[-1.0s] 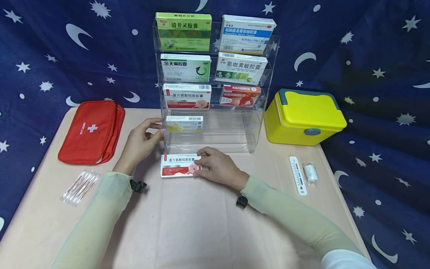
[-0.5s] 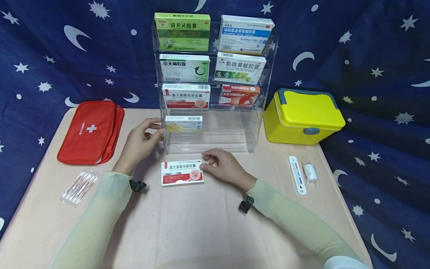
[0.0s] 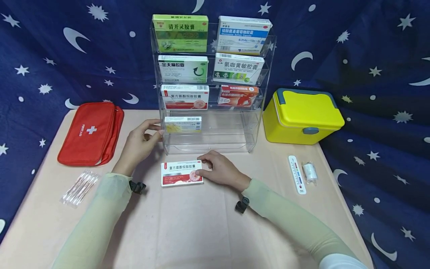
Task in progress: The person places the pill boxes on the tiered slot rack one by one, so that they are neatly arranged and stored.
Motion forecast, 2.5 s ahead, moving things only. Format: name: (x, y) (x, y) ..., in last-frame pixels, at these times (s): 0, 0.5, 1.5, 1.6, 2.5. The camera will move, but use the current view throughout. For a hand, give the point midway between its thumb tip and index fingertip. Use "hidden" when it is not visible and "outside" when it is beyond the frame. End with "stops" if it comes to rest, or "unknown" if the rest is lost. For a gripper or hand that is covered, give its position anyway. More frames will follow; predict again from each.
white and red pill box: (182, 173) (185, 168) (216, 127) (226, 117) (226, 117)
right hand: (200, 167) (203, 165) (241, 128) (250, 116) (247, 110)

